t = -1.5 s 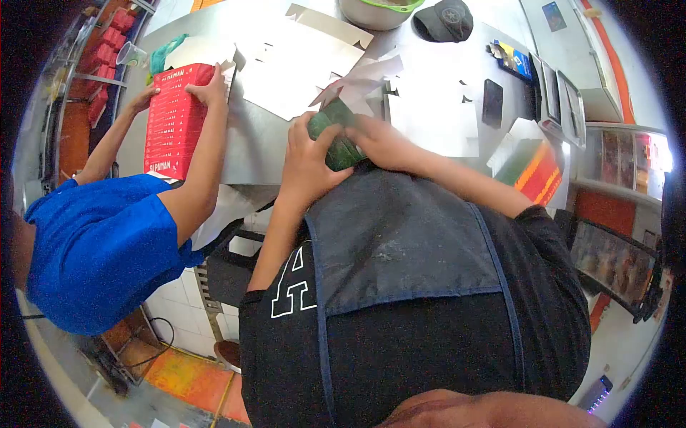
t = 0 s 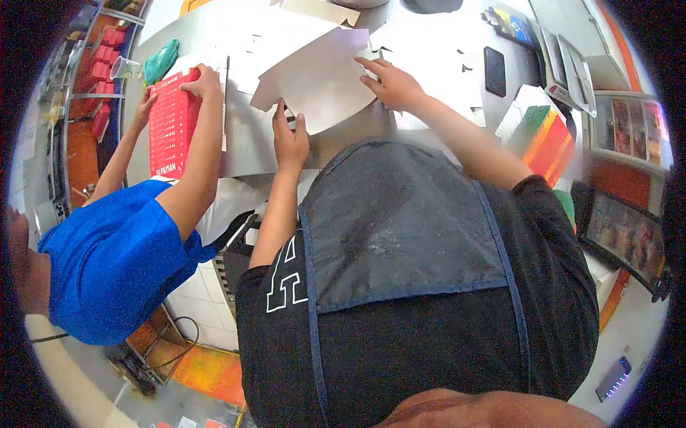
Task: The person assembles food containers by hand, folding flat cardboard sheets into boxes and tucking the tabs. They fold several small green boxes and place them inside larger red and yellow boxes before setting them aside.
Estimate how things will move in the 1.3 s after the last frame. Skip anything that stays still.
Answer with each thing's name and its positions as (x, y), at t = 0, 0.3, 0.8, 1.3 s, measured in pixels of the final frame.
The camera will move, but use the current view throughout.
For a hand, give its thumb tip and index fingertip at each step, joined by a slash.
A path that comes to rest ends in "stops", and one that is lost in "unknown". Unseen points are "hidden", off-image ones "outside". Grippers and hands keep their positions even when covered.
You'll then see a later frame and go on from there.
left hand: (301, 115)/(280, 100) (300, 111)/(282, 98) (299, 114)/(284, 99) (297, 134)/(283, 123)
right hand: (363, 79)/(358, 59) (356, 77)/(352, 57) (401, 93)/(401, 77) (416, 127)/(412, 108)

